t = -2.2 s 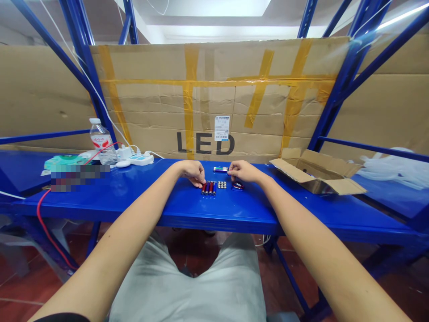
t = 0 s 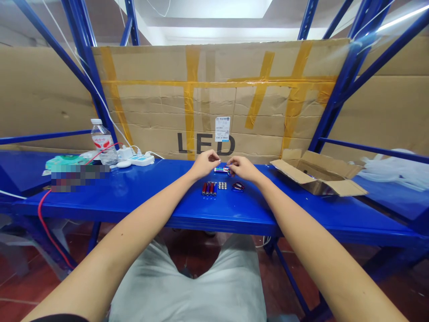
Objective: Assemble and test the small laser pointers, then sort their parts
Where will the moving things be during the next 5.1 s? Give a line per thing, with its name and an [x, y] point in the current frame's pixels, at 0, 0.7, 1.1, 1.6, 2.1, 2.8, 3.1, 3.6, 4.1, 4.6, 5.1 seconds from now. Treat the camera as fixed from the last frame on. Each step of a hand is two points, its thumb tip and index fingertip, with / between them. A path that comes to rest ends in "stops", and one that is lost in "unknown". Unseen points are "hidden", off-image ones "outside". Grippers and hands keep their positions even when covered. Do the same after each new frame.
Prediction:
red carabiner clip: [231, 168] [245, 183] [244, 183] [242, 183] [242, 183] [242, 183] [242, 183] [242, 183] hidden hidden hidden
left hand: [219, 163]/[218, 162] [203, 176]/[205, 176] [205, 178]/[204, 179] [204, 180]/[205, 182] [204, 180]/[206, 182] [204, 181]/[204, 181] [204, 181]/[204, 182] [205, 181]/[205, 181] [219, 170]/[222, 170] [224, 176]/[223, 176] [227, 166]/[230, 165]
right hand: [231, 168]/[228, 167] [245, 182]/[244, 183] [244, 182]/[242, 183] [244, 177]/[242, 178] [243, 178]/[242, 179] [243, 179]/[241, 180] [243, 180]/[242, 180] [243, 179]/[242, 180] [237, 174]/[230, 175] [231, 177]/[229, 178] [228, 167]/[230, 166]

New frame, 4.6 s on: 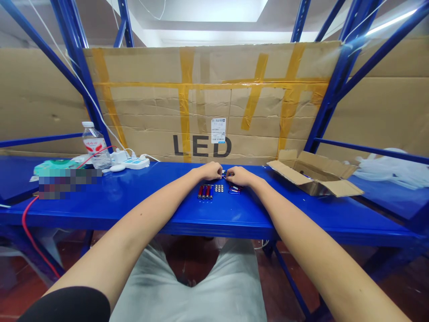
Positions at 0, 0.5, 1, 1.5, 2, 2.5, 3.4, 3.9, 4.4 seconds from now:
left hand: [220, 178]/[220, 178] [224, 168]/[226, 168] [219, 176]/[219, 178] [213, 180]/[217, 180] [220, 178]/[217, 179] [220, 179]/[218, 178] [219, 183]/[218, 181] [219, 181]/[218, 176] [196, 181]/[196, 181]
right hand: [228, 179]/[226, 180] [224, 170]/[226, 169] [229, 174]/[228, 175] [229, 180]/[227, 179] [225, 173]/[224, 174] [226, 175]/[224, 176] [221, 177]/[222, 178] [222, 174]/[223, 176] [224, 175]/[225, 176]

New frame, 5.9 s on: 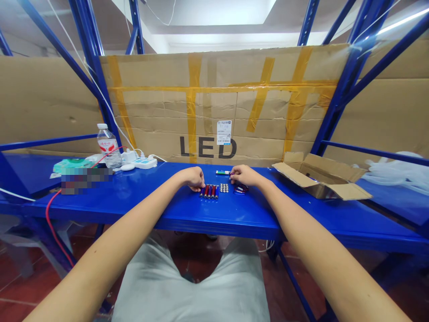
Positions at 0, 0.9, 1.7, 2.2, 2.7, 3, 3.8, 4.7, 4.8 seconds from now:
purple-blue carabiner clip: hidden [232, 168] [228, 169] [229, 168] [245, 179] [254, 184] [248, 185] stops
left hand: [204, 189]/[204, 188] [228, 173]/[229, 169] [222, 170]/[226, 168] [226, 172]/[229, 170] [207, 173]/[209, 173] [206, 178]/[206, 177] [204, 178]/[204, 179] [203, 183]/[204, 185] [203, 181]/[204, 183]
right hand: [232, 178]/[232, 179] [227, 171]/[230, 170] [228, 172]/[222, 170] [227, 170]/[224, 170] [252, 182]/[252, 183] [255, 186]/[254, 185] [252, 185]/[250, 186] [250, 178]/[247, 179] [250, 178]/[247, 179]

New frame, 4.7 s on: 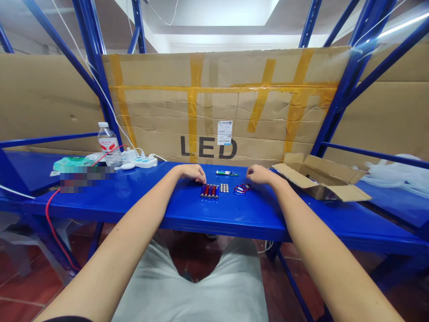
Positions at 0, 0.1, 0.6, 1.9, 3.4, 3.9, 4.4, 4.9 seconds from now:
left hand: [203, 182]/[204, 184] [203, 180]/[204, 182] [220, 174]/[225, 173] [228, 167]/[230, 168] [221, 179]/[224, 181] [217, 178]/[221, 178] [221, 178]/[224, 179] [223, 181]/[225, 182]
right hand: [250, 178]/[247, 180] [250, 178]/[247, 179] [239, 175]/[230, 173] [227, 169]/[229, 169] [237, 177]/[228, 177] [235, 176]/[231, 176] [229, 170]/[229, 173] [230, 172]/[229, 174]

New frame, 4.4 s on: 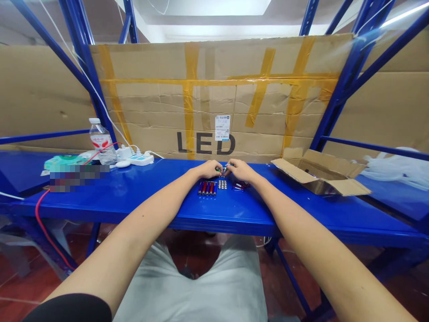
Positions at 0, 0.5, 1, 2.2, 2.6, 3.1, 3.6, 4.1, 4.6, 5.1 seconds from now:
green laser pointer body: [218, 169] [219, 171] [220, 172] [192, 180] [193, 185] [193, 185] [196, 187] stops
left hand: [219, 175]/[222, 176] [221, 177]/[223, 178] [220, 178]/[222, 179] [194, 180]/[196, 178] [195, 185]/[195, 181] [193, 183]/[194, 181] [198, 187]/[195, 180] [205, 171]/[202, 167] [220, 167]/[219, 165] [219, 166]/[218, 164]

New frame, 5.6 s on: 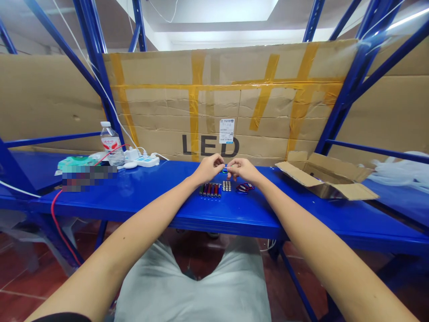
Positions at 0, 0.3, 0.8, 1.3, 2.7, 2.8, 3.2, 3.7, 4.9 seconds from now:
blue laser pointer: [225, 171] [225, 171] [225, 171] [225, 171] [225, 171] [225, 171] [225, 171] [225, 171] [225, 160]
green carabiner clip: [229, 169] [242, 175] [260, 183] [260, 186] [256, 186] stops
left hand: [223, 167]/[223, 165] [207, 167]/[209, 166] [203, 171]/[204, 171] [203, 175]/[203, 176] [203, 180]/[203, 183] [203, 180]/[203, 183] [203, 180]/[203, 183] [218, 169]/[222, 168] [225, 162]/[226, 162]
right hand: [225, 169]/[228, 168] [252, 173]/[250, 174] [261, 183]/[263, 184] [263, 184]/[258, 185] [258, 180]/[257, 183] [258, 180]/[257, 183] [258, 180]/[256, 182] [251, 173]/[248, 175] [225, 164]/[227, 163]

